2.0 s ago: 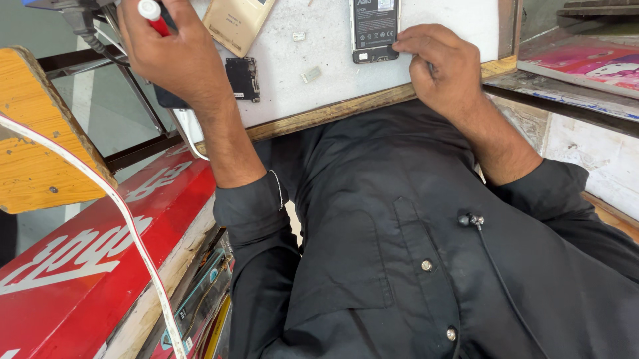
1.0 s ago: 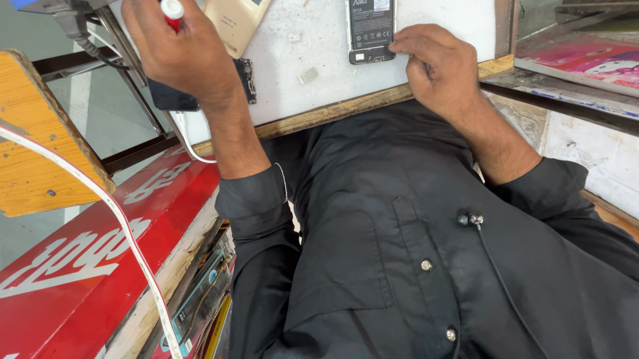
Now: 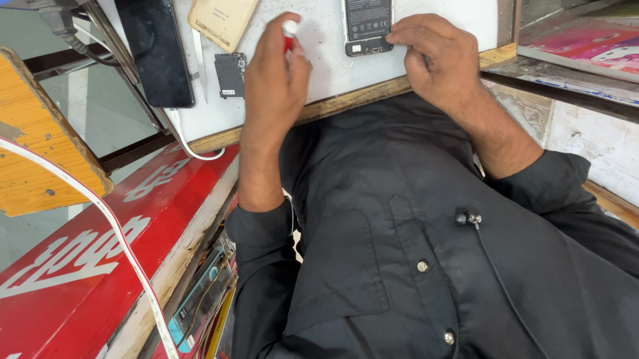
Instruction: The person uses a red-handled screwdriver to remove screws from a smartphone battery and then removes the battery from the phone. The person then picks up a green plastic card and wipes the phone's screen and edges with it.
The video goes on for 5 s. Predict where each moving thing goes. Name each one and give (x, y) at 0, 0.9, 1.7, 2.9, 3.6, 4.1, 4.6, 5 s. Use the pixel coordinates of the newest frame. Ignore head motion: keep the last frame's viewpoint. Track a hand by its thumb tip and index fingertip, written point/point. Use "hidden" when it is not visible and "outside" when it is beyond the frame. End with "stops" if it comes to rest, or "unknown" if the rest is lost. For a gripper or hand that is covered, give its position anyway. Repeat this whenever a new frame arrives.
red-handled screwdriver: (289, 42) (276, 34) (276, 42) (345, 48) (348, 49) (388, 62) (381, 53) (376, 45)
left hand: (296, 51)/(295, 22) (293, 31)/(246, 2) (293, 38)/(240, 10) (371, 53)/(327, 22) (378, 52)/(336, 25) (385, 73)/(419, 57) (378, 62)/(409, 38) (380, 55)/(412, 33)
right hand: (422, 46)/(396, 40) (422, 49)/(396, 42) (416, 47)/(392, 42) (412, 51)/(391, 46) (412, 51)/(391, 45) (402, 50)/(391, 43) (409, 50)/(394, 42) (409, 48)/(394, 38)

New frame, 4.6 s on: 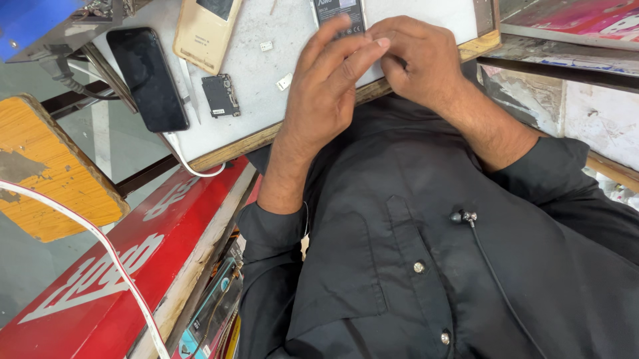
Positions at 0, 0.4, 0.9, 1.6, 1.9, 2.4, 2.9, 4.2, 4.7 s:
red-handled screwdriver: (357, 57) (352, 50) (357, 50) (363, 50) (357, 50) (229, 66) (211, 99) (195, 103) (195, 103)
opened smartphone without back cover: (337, 10) (337, 10) (337, 10) (337, 10) (337, 10) (337, 10) (337, 10) (317, 19) (320, 37)
black phone battery: (337, 12) (337, 12) (337, 12) (337, 12) (337, 12) (337, 12) (337, 12) (349, 22) (362, 30)
left hand: (360, 65)/(384, 39) (362, 57)/(388, 33) (371, 49)/(395, 22) (366, 57)/(394, 31) (360, 60)/(388, 35) (246, 79)/(209, 47) (219, 111)/(202, 92) (337, 94)/(335, 76) (298, 88)/(288, 64)
right hand: (395, 49)/(378, 43) (393, 46)/(377, 38) (389, 46)/(380, 35) (388, 43)/(377, 33) (391, 42)/(377, 32) (400, 42)/(376, 34) (404, 38)/(382, 36) (374, 60)/(375, 4) (395, 57)/(383, 17)

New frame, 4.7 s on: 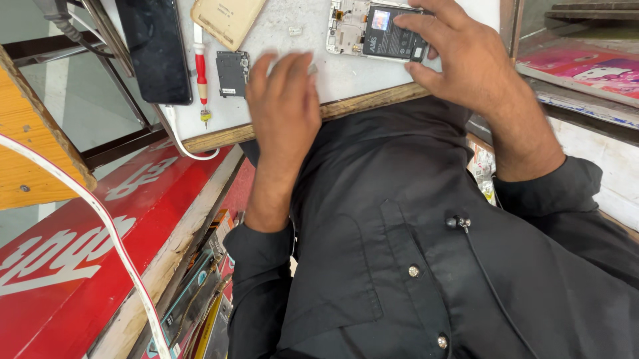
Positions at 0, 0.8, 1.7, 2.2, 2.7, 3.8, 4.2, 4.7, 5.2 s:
opened smartphone without back cover: (377, 31) (358, 33) (359, 31) (361, 31) (361, 30) (405, 31) (392, 31) (374, 20) (324, 8)
black phone battery: (390, 34) (377, 32) (377, 32) (377, 32) (377, 32) hidden hidden (396, 31) outside
left hand: (311, 80)/(306, 55) (348, 54)/(339, 15) (350, 56)/(342, 16) (355, 59)/(341, 18) (340, 33)/(333, 13) (348, 76)/(338, 47) (389, 81)/(357, 33) (369, 87)/(348, 25) (312, 85)/(319, 28)
right hand: (411, 66)/(408, 25) (373, 67)/(372, 25) (368, 68)/(367, 29) (368, 68)/(368, 29) (365, 67)/(357, 26) outside outside outside outside

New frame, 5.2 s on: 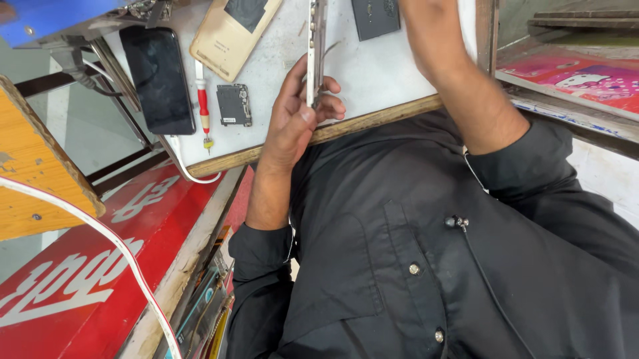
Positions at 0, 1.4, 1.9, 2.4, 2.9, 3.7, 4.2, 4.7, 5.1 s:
opened smartphone without back cover: (316, 50) (152, 20) hidden hidden hidden hidden hidden hidden hidden
black phone battery: (375, 14) (375, 14) (376, 9) (366, 19) (387, 89) (371, 87) stops
left hand: (307, 110)/(311, 56) outside unknown
right hand: outside (373, 54)/(366, 25) (389, 42)/(386, 14) (369, 43)/(377, 5) (383, 93)/(382, 79) (363, 90)/(363, 50) (359, 93)/(355, 81) stops

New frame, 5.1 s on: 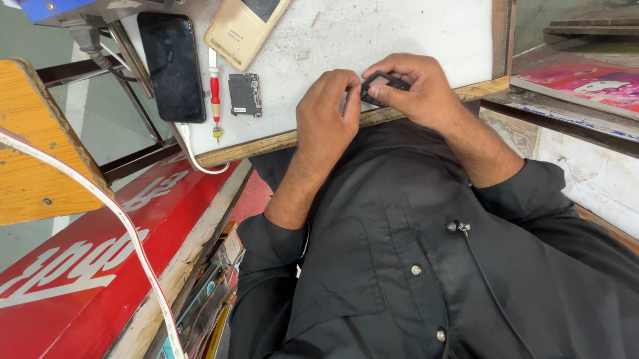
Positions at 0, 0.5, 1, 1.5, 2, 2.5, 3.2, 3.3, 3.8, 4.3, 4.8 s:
black phone battery: (384, 88) (396, 88) (389, 71) (391, 69) (392, 69) (391, 68) (389, 75) (385, 70) (380, 71) (378, 77) (377, 75)
left hand: (356, 87)/(354, 79) (368, 89)/(367, 76) (361, 90)/(361, 88) (356, 87)/(364, 81) (358, 88)/(364, 80) (358, 82)/(365, 81) (357, 82)/(362, 82) (351, 80)/(358, 79) (348, 79)/(358, 73) (344, 78)/(356, 70) (342, 77)/(351, 83)
right hand: (372, 91)/(367, 78) (386, 81)/(372, 58) (398, 72)/(373, 66) (402, 65)/(387, 71) (402, 64)/(387, 70) (405, 64)/(384, 65) (390, 85)/(395, 78) (399, 73)/(397, 61) (399, 69)/(399, 51) (398, 66)/(393, 50) (397, 65)/(390, 50)

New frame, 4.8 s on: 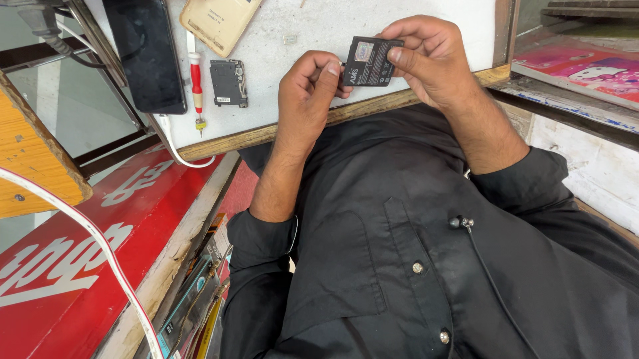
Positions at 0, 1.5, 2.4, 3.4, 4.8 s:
black phone battery: (371, 62) (383, 45) (384, 47) (359, 47) (362, 100)
left hand: (334, 64)/(344, 70) (347, 83)/(350, 71) (229, 127)/(225, 130) (344, 54)/(343, 55) (356, 91)/(351, 55)
right hand: (393, 51)/(386, 34) (406, 36)/(400, 18) (407, 33)/(399, 15) (383, 44)/(370, 49) (369, 68)/(365, 71)

